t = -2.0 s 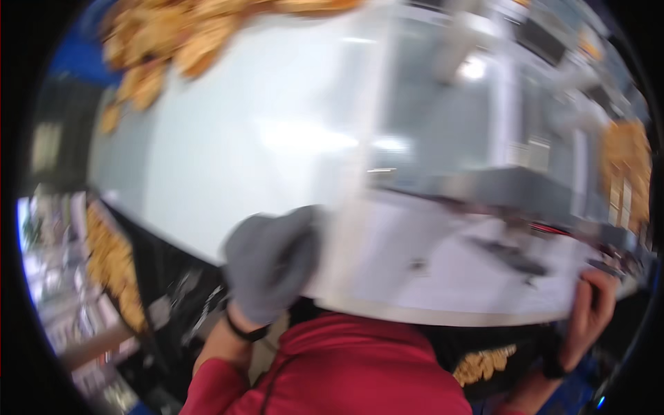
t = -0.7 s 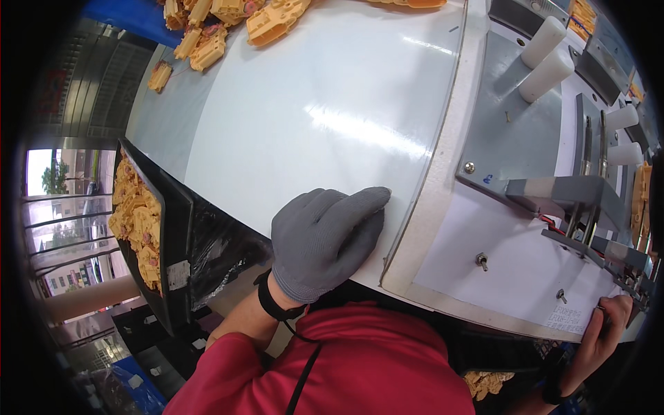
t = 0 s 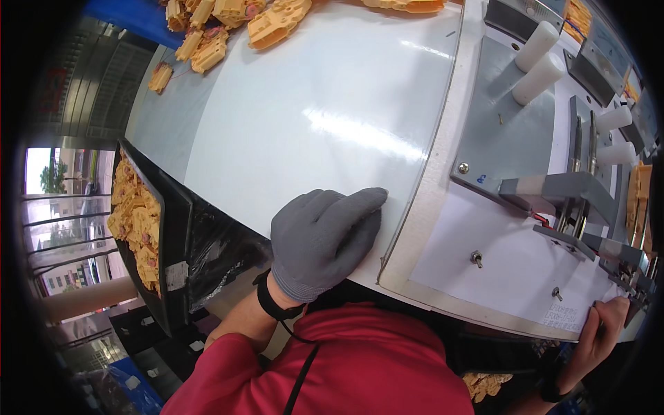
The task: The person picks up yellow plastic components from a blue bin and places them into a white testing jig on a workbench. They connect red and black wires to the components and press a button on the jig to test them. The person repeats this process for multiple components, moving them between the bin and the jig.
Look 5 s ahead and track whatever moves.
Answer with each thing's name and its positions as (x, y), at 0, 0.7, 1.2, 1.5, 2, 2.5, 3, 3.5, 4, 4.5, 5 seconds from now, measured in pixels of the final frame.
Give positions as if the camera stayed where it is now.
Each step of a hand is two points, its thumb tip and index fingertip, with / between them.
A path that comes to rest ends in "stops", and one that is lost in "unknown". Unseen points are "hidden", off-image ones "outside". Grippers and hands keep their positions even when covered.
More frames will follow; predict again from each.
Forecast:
gray sliding probe clamp: hidden hidden hidden hidden hidden (631, 273) (631, 273) (624, 267) (629, 268) (621, 250) (628, 265)
right hand: (595, 315)/(599, 310) (594, 315)/(599, 309) (595, 314)/(600, 306) (594, 315)/(600, 308) (595, 314)/(603, 305) (616, 310)/(640, 294) (609, 301)/(639, 288) (612, 286)/(637, 275) (614, 292)/(632, 285) (610, 284)/(632, 273) (610, 281)/(643, 257)

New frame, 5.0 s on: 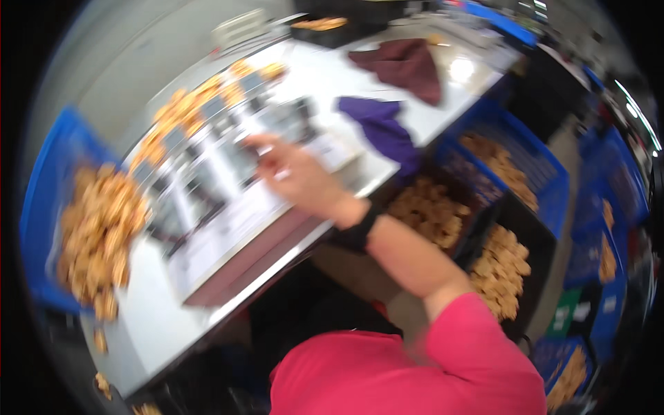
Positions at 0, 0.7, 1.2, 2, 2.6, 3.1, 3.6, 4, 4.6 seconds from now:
yellow plastic gearbox housing: (124, 264) (124, 264) (150, 283) (159, 293) (134, 266) (135, 209) (139, 179) (148, 189) (164, 204)
gray sliding probe clamp: (244, 162) (264, 146) (264, 146) (264, 146) (264, 146) (264, 146) (264, 146) hidden hidden
gray sliding probe clamp: (227, 209) (227, 209) (227, 209) (227, 209) (189, 221) (182, 240) (175, 241) (186, 222) (178, 227)
right hand: (263, 174)/(249, 144) (292, 156)/(283, 121) (302, 155)/(295, 121) (197, 246)/(182, 212) (180, 247)/(175, 230) (176, 260)/(172, 239) (175, 259)/(169, 237) (197, 227)/(189, 208) (200, 227)/(198, 217)

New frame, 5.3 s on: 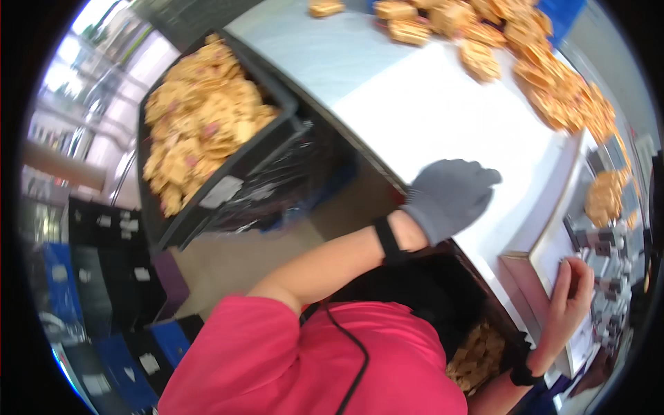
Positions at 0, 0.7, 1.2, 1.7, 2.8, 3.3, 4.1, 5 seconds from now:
left hand: (485, 193)/(490, 182) (462, 187)/(477, 176) (463, 187)/(479, 177) (465, 189)/(477, 175) (474, 190)/(483, 176) stops
right hand: (568, 265)/(567, 264) (548, 264)/(556, 265) (548, 265)/(556, 265) (550, 264)/(557, 261) (600, 195)/(600, 192) (618, 203)/(617, 188) (628, 204)/(625, 186) (600, 201)/(599, 189)

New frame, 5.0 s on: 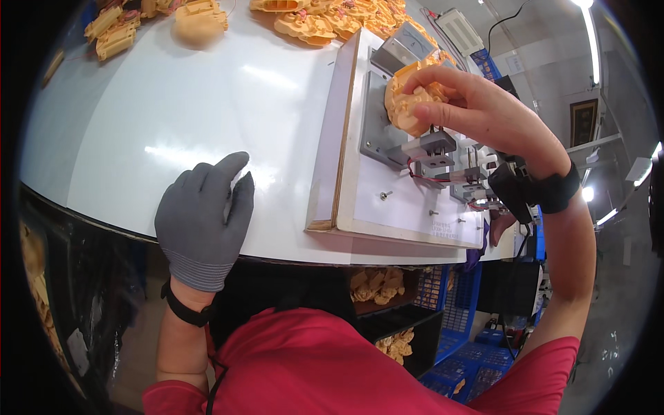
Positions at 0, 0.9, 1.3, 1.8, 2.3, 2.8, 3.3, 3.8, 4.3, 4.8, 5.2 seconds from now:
yellow plastic gearbox housing: hidden hidden hidden hidden hidden (414, 203) (461, 284) (528, 122) (461, 92) (459, 124) (457, 133)
gray sliding probe clamp: (474, 183) (474, 183) (474, 183) (474, 183) (474, 183) (474, 183) (474, 183) (472, 181) (465, 197) (466, 195) (478, 185)
left hand: (237, 178)/(239, 158) (251, 179)/(251, 158) (239, 187)/(233, 167) unknown
right hand: (418, 110)/(410, 94) (460, 106)/(448, 73) (437, 234)/(436, 221) (361, 292)/(363, 290) (375, 294)/(372, 290) (429, 262)/(450, 226) (467, 291)/(475, 240) (461, 191)/(470, 169) (453, 197)/(461, 182) (450, 197)/(462, 183) (439, 207)/(448, 197)

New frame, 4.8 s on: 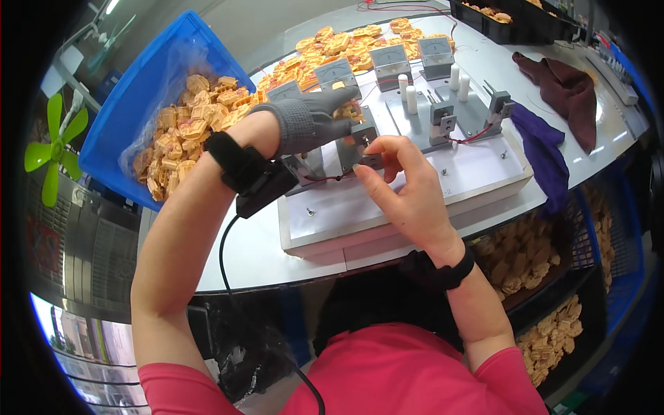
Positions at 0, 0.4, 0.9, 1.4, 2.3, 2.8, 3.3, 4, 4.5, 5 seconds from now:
gray sliding probe clamp: (370, 160) (413, 153) stops
left hand: (346, 125)/(352, 88) (262, 213)/(248, 179) (291, 238)/(285, 225) (297, 246)/(291, 223) (320, 236)/(320, 219) (305, 238)/(305, 224) (306, 240)/(301, 204) (318, 237)/(317, 225) (322, 232)/(318, 219) (324, 233)/(318, 219)
right hand: (364, 173)/(374, 148) (387, 182)/(391, 166) (420, 205)/(416, 194) (409, 211)/(407, 190) (412, 209)/(407, 188) (392, 209)/(388, 190) unknown

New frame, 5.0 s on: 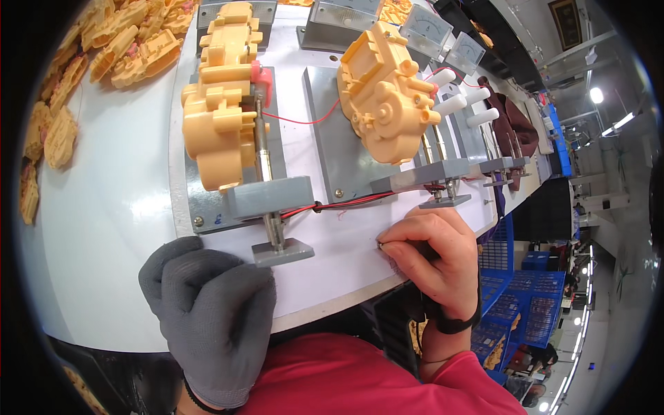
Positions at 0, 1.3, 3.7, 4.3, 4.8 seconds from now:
left hand: (257, 288)/(256, 277) (261, 287)/(258, 275) (224, 286)/(220, 269) (216, 277)/(213, 267) (217, 275)/(213, 262)
right hand: (383, 249)/(387, 237) (380, 256)/(390, 243) (363, 259)/(377, 233) (368, 257)/(381, 235) (371, 255)/(384, 236)

